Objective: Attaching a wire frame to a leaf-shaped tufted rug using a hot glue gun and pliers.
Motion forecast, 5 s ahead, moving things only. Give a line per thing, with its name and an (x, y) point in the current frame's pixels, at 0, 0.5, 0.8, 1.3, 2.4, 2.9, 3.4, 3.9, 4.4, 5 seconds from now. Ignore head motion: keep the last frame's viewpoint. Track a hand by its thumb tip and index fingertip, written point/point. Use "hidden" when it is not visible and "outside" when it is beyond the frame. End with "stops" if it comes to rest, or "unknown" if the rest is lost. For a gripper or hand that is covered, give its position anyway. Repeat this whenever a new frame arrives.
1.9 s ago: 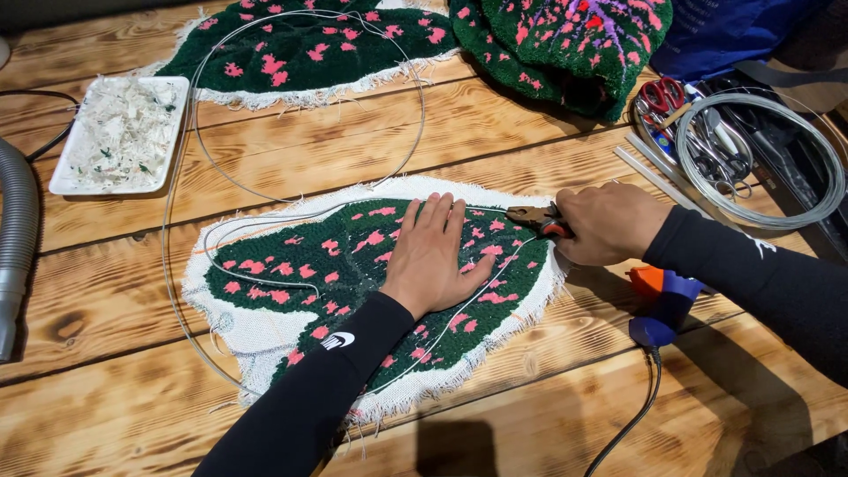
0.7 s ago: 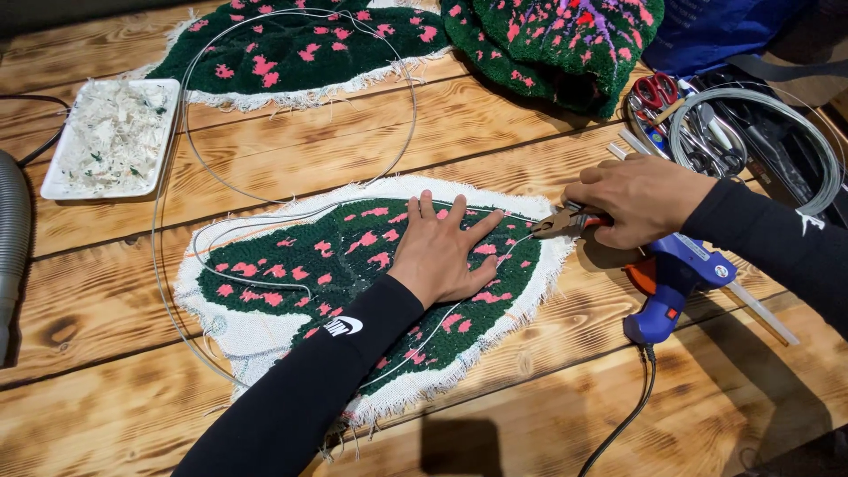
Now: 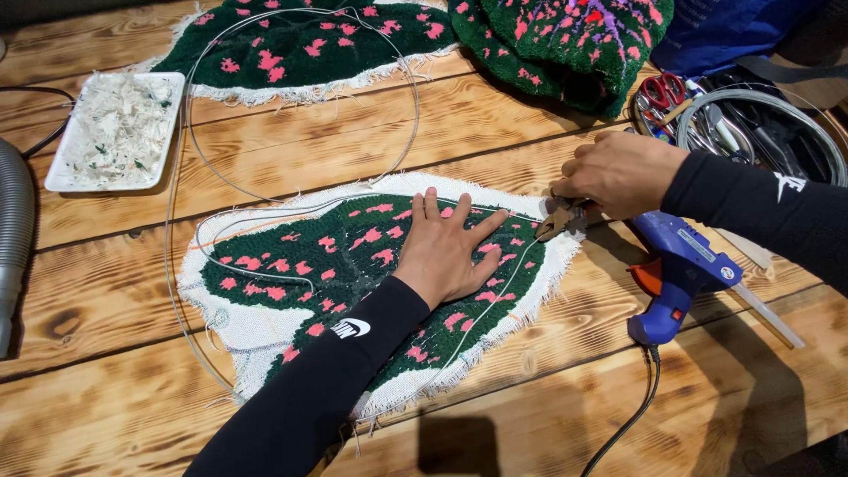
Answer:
red-handled pliers: (562, 220) (582, 215) (611, 213) (592, 224) (584, 216) (610, 215) (612, 215) (598, 220) (597, 216) (589, 213)
left hand: (498, 253)/(505, 210) (498, 252)/(506, 209) (507, 258)/(504, 208) stops
right hand: (590, 201)/(562, 193) (612, 211)/(573, 188) (643, 228)/(632, 188) (612, 239)/(618, 213) (624, 209)/(589, 192) (636, 231)/(631, 206) (635, 227)/(631, 198) (627, 240)/(609, 190) (631, 221)/(609, 184) (618, 224)/(612, 188)

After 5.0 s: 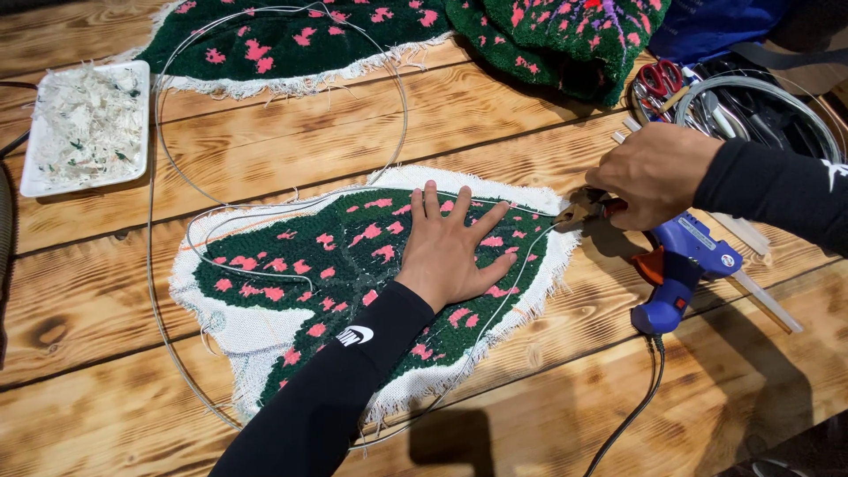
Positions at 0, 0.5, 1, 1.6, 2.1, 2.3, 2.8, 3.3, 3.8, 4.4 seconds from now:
red-handled pliers: (586, 208) (587, 210) (597, 207) (611, 192) (572, 194) (572, 197) (568, 198) (566, 197) (569, 214) (573, 213)
right hand: (615, 219)/(608, 183) (613, 228)/(619, 198) (620, 230)/(633, 185) (624, 210)/(633, 200) (563, 225)/(562, 214) (560, 226)/(556, 217) (558, 229)/(558, 223) (557, 230)/(557, 222) (584, 226)/(589, 200) (586, 234)/(594, 193)

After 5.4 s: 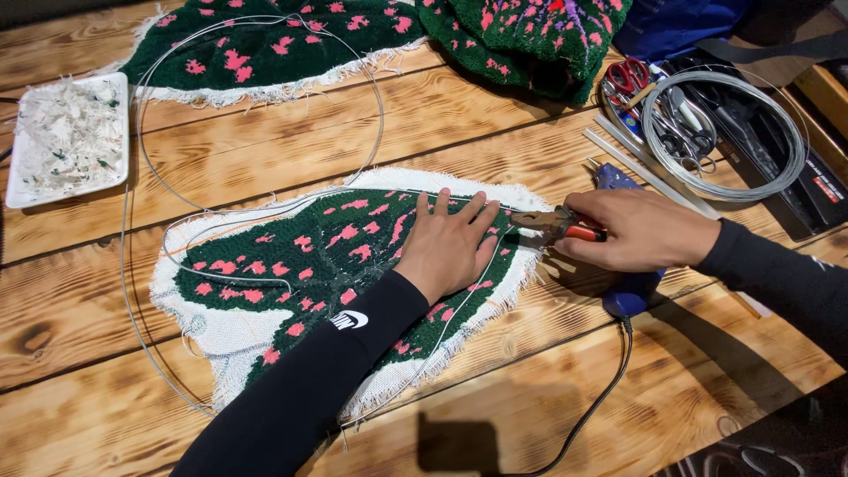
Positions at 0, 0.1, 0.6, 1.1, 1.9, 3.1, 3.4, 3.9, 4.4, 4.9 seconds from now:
red-handled pliers: (556, 224) (555, 218) (548, 252) (535, 228) (523, 225) (529, 230) (532, 228) (528, 224) (524, 233) (525, 239)
left hand: (493, 240)/(494, 201) (494, 240)/(498, 202) (485, 219)/(519, 215) (480, 220)/(504, 210) (491, 214)/(507, 219) (516, 223)/(508, 208) (517, 223)/(508, 213) (514, 221)/(509, 211) (524, 215)/(513, 202) (511, 212)/(509, 203)
right hand: (563, 251)/(587, 230) (586, 223)/(576, 198) (580, 255)/(575, 246) (570, 243)/(563, 205) (544, 203)/(534, 192) (562, 219)/(556, 202) (564, 230)/(550, 198) (558, 204)/(563, 202) (537, 211)/(559, 211) (539, 215)/(556, 208)

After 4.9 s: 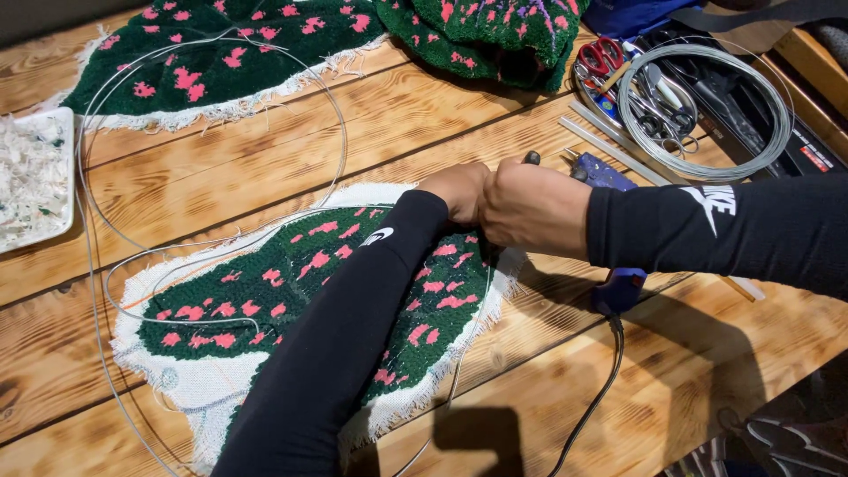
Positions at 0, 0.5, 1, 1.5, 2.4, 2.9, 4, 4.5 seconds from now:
red-handled pliers: (496, 248) (488, 257) (513, 248) (565, 260) (543, 174) (522, 179) (540, 171) (541, 210)
long bent metal wire: (249, 240) (254, 260) (257, 272) (254, 266) (255, 260) (256, 256) (250, 263) (250, 266)
left hand: (484, 214)/(481, 204) (489, 208)/(483, 202) (502, 228)/(486, 218) (511, 230)/(495, 219) (494, 200)/(489, 197) (486, 208)/(481, 205) (492, 239)/(470, 210) (470, 231)/(466, 210)
right hand: (508, 221)/(526, 213) (507, 225)/(514, 205) (529, 232)/(534, 219) (577, 283)/(605, 265) (531, 204)/(534, 205) (509, 208)/(511, 211) (530, 196)/(560, 189) (565, 214)/(574, 205)

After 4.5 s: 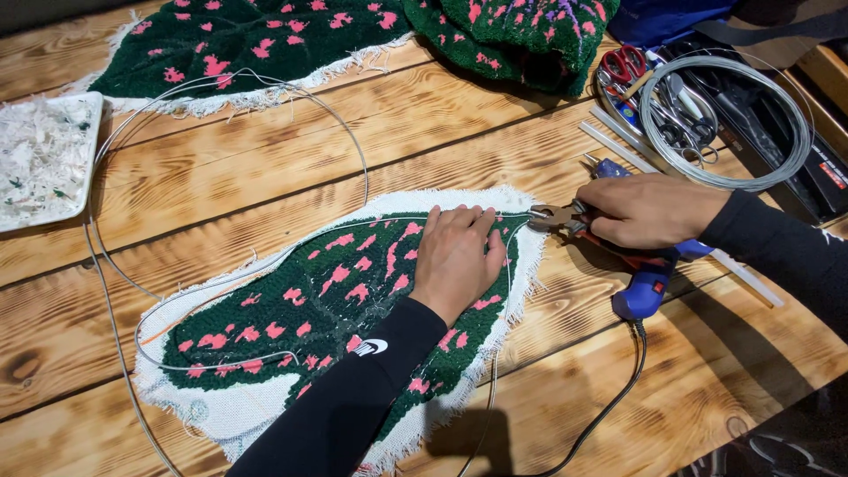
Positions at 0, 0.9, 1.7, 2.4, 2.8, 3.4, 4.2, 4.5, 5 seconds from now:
red-handled pliers: (567, 219) (546, 203) (536, 203) (552, 192) (569, 188) (547, 271) (544, 278) (557, 283) (563, 281)
long bent metal wire: (270, 264) (268, 266) (268, 266) (270, 258) (257, 259) (253, 258) (266, 234) (261, 230) (264, 252)
left hand: (495, 237)/(492, 215) (500, 237)/(492, 218) (499, 236)/(492, 218) (508, 237)/(497, 224) (501, 227)/(488, 213) (492, 218)/(508, 195) (519, 182)/(518, 186) (533, 205)/(536, 197) (533, 188)/(545, 182)
right hand: (593, 224)/(600, 215) (570, 181)/(560, 173) (563, 200)/(547, 179) (549, 209)/(560, 212) (552, 197)/(560, 209) (549, 261)/(546, 276) (521, 291)/(565, 294) (541, 299)/(564, 303) (529, 280)/(541, 300)

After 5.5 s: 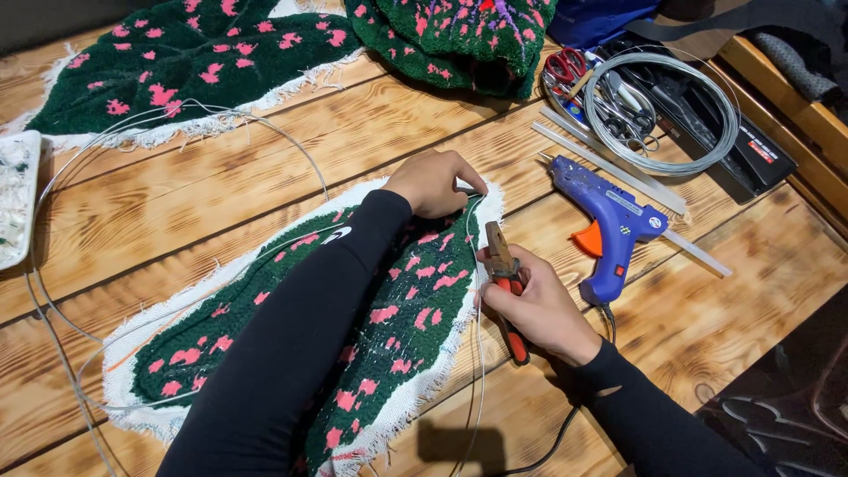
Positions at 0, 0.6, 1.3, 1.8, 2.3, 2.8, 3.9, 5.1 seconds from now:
red-handled pliers: (505, 278) (501, 278) (502, 281) (502, 282) (502, 280) (491, 270) (505, 275) (527, 248)
long bent metal wire: (236, 276) (232, 283) (229, 287) (229, 288) (229, 286) (239, 284) (267, 277) (264, 279)
left hand: (462, 201)/(483, 191) (462, 200)/(472, 192) (458, 204)/(468, 200) (455, 205)/(471, 206) (460, 203)/(478, 206) (467, 203)/(490, 201) (471, 202)/(490, 201) (468, 204)/(481, 203)
right hand: (484, 291)/(476, 260) (482, 292)/(481, 255) (484, 298)/(480, 265) (486, 300)/(485, 262) (504, 277)/(500, 288) (476, 282)/(506, 277) (481, 279)/(499, 298) (512, 264)/(537, 253)

